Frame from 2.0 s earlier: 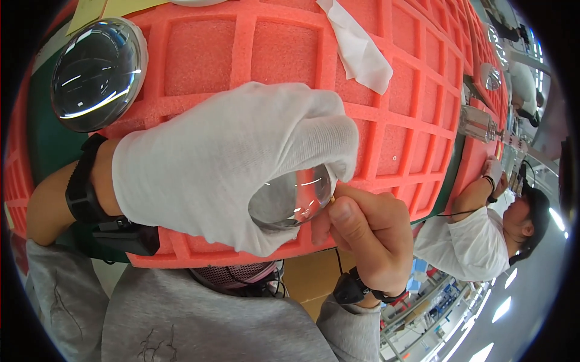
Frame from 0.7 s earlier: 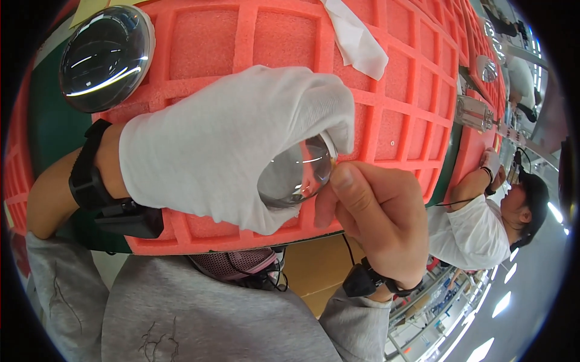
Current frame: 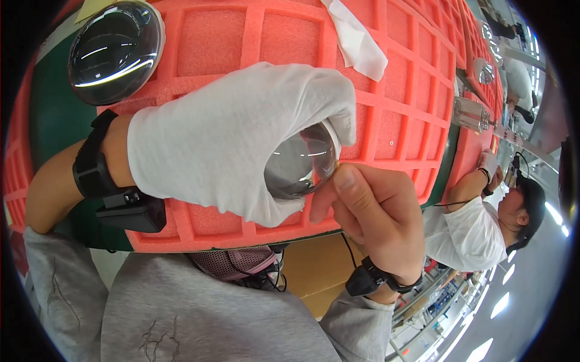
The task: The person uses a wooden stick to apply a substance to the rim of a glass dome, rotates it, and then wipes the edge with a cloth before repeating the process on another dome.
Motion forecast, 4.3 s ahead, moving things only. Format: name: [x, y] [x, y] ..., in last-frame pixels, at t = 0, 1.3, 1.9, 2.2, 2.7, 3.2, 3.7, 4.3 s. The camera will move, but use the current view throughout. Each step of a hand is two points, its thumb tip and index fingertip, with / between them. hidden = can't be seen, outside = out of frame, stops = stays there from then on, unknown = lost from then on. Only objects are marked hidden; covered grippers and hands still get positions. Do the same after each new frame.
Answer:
clear glass dome: [301, 163] [301, 167] [303, 167] [299, 175] [297, 169] [300, 177] [304, 171] [309, 174]
thin wooden stick: [337, 165] [334, 153] [337, 167] [335, 168] [332, 170] [331, 154] [335, 168] [341, 168]
left hand: [293, 190]/[328, 147] [286, 188]/[324, 144] [289, 194]/[324, 146] [289, 191]/[323, 149] [286, 195]/[320, 148] [288, 188]/[323, 150] [289, 192]/[321, 149] [283, 194]/[318, 153]
right hand: [343, 162]/[316, 211] [341, 151]/[333, 205] [345, 162]/[317, 208] [342, 153]/[332, 204] [340, 169]/[325, 216] [337, 159]/[334, 209] [341, 165]/[325, 218] [346, 169]/[334, 222]

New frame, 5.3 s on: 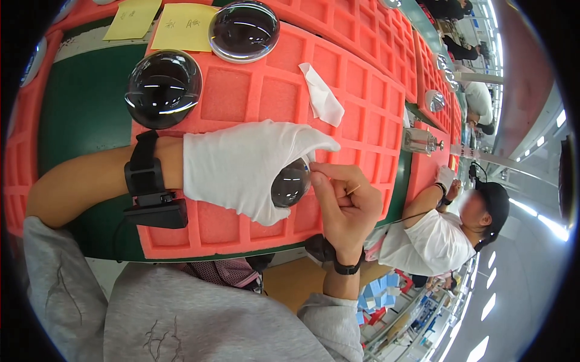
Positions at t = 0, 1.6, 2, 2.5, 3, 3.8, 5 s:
clear glass dome: [291, 184] [276, 192] [277, 190] [280, 192] [281, 189] [281, 176] [289, 188]
thin wooden stick: [351, 191] [391, 155] [351, 123] [365, 145] [371, 138] [386, 175] [380, 149]
left hand: [282, 203]/[319, 153] [284, 225]/[303, 199] [279, 223]/[303, 179] [276, 217]/[311, 164] [280, 211]/[303, 170] [284, 221]/[312, 158] [280, 208]/[320, 150]
right hand: [314, 178]/[319, 165] [388, 149]/[363, 157] [346, 136]/[326, 156] [323, 155]/[314, 164] [326, 151]/[312, 161] [356, 181]/[344, 170] [374, 137]/[351, 126]

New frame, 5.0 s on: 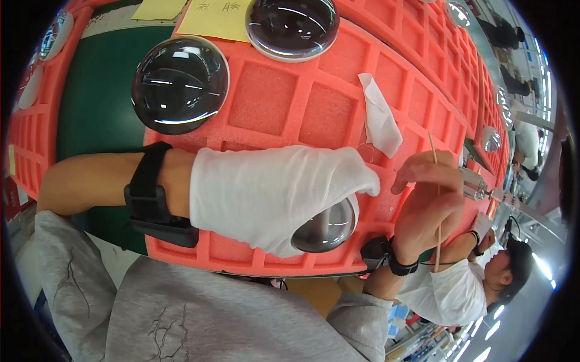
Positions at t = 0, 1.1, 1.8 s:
clear glass dome: [324, 224] [309, 232] [322, 208]
thin wooden stick: [439, 201] [413, 171] [413, 171]
white wiping cloth: [381, 119] [381, 119] [405, 151]
left hand: [308, 243]/[371, 187] [297, 258]/[349, 211] [316, 224]/[357, 198]
right hand: [439, 190]/[413, 165] [428, 147]/[430, 118] [428, 165]/[428, 152]

